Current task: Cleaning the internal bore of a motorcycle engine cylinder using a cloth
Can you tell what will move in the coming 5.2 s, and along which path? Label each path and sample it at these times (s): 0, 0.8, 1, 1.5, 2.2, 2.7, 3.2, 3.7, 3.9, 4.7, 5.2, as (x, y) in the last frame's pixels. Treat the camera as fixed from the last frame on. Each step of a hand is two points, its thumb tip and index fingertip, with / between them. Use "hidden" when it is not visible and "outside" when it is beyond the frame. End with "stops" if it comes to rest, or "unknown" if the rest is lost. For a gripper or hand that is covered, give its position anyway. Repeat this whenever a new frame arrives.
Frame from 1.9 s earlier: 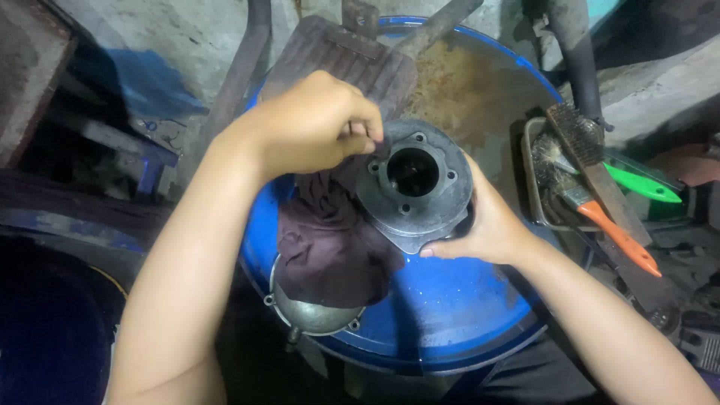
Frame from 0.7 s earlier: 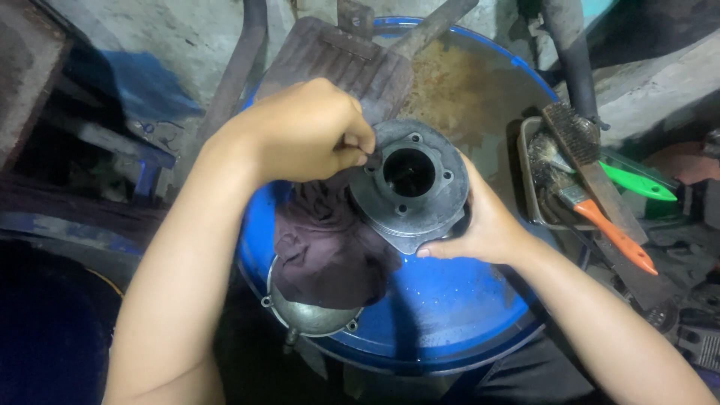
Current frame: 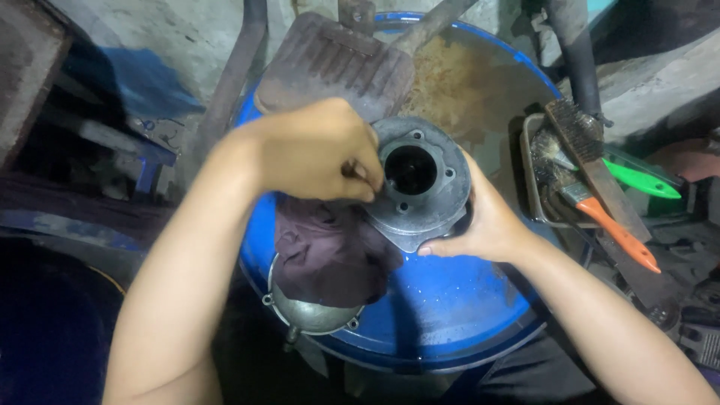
dark purple cloth: (330, 243) (341, 258) (345, 258) (349, 253) (345, 252) (332, 244) (329, 237) (333, 249) (336, 259) (340, 270) (331, 241)
left hand: (368, 197)/(375, 196) (425, 173)/(419, 209) (433, 148)/(425, 174) (462, 176)/(458, 173) (439, 186)/(436, 187) (393, 189)/(391, 191) (349, 159)/(362, 163) (384, 212)/(392, 220) (420, 220)/(396, 233) (421, 204)/(429, 217) (362, 174)/(379, 187)

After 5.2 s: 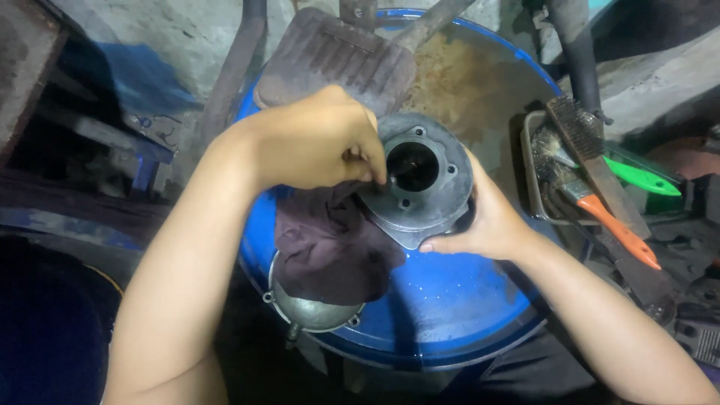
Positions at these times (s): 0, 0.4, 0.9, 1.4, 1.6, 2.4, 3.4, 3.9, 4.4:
dark purple cloth: (333, 237) (333, 238) (336, 232) (340, 237) (343, 244) (344, 254) (332, 244) (332, 233) (334, 232)
left hand: (365, 170)/(382, 183) (357, 161)/(384, 173) (376, 115)/(403, 130) (408, 132)/(433, 145) (418, 157)/(431, 183) (433, 210)/(419, 211) (392, 208)/(404, 219) (379, 146)/(391, 151) (403, 132)/(400, 145)

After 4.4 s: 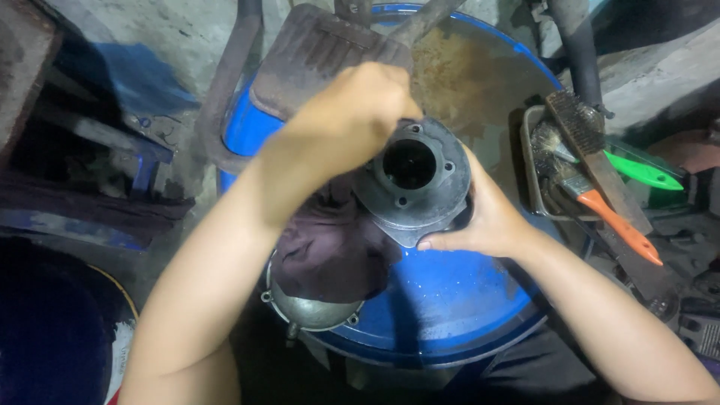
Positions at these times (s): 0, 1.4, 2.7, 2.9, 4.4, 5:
dark purple cloth: (332, 231) (333, 254) (339, 267) (333, 251) (332, 242) (330, 231)
left hand: (400, 129)/(397, 143) (408, 206)/(401, 227) (400, 205)/(405, 221) (374, 203)/(396, 221) (388, 200)/(398, 209) (360, 134)/(373, 145)

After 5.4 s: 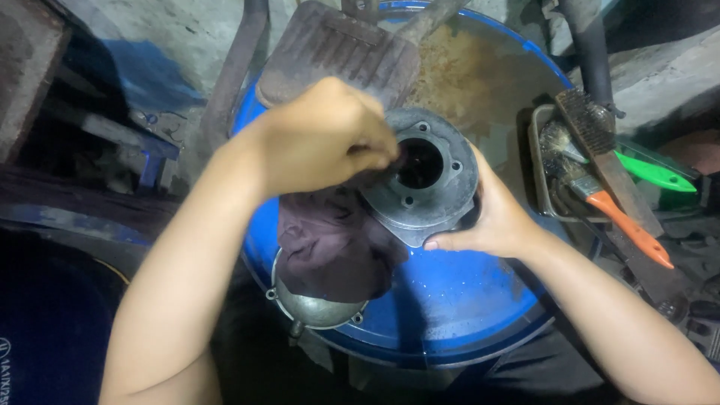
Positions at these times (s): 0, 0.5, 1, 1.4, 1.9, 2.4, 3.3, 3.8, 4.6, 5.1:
dark purple cloth: (334, 235) (340, 248) (340, 239) (339, 246) (338, 251) (342, 265) (354, 269) (343, 276) (359, 266) (346, 250)
left hand: (383, 161)/(394, 156) (402, 195)/(371, 209) (428, 152)/(434, 156) (403, 201)/(417, 192) (421, 233)/(420, 177) (416, 230)/(439, 182) (384, 187)/(470, 128) (391, 226)/(436, 186) (382, 186)/(490, 141) (408, 184)/(462, 162)

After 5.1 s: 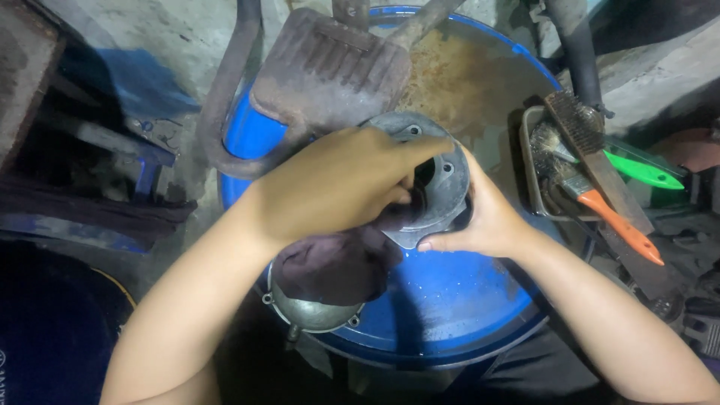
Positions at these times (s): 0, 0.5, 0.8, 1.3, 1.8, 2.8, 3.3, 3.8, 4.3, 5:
dark purple cloth: (340, 252) (336, 245) (338, 250) (345, 250) (348, 261) (335, 241) (336, 225) (334, 232) (340, 248) (344, 257)
left hand: (400, 186)/(451, 163) (403, 193)/(446, 124) (395, 173)/(447, 130) (386, 211)/(373, 221) (393, 209)/(379, 212) (382, 191)/(389, 196) (387, 162)/(387, 135) (409, 131)/(389, 130) (391, 160)/(408, 169) (410, 180)/(443, 172)

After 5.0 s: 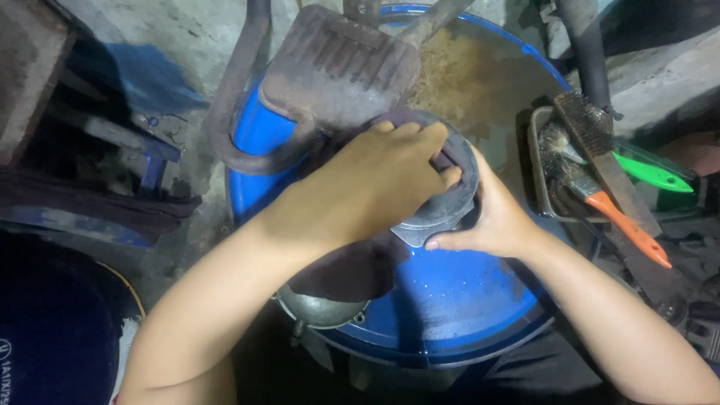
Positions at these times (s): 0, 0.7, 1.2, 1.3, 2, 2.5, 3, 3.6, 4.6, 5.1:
dark purple cloth: (351, 254) (340, 243) (336, 242) (338, 243) (346, 258) (344, 252) (343, 243) (340, 241) (339, 216) (337, 231)
left hand: (419, 178)/(452, 171) (410, 209)/(413, 182) (415, 196)/(409, 191) (419, 194)/(421, 190) (418, 205)/(410, 194) (434, 197)/(412, 177) (409, 196)/(401, 195) (402, 219)/(399, 205) (380, 158)/(393, 139) (398, 204)/(408, 186)

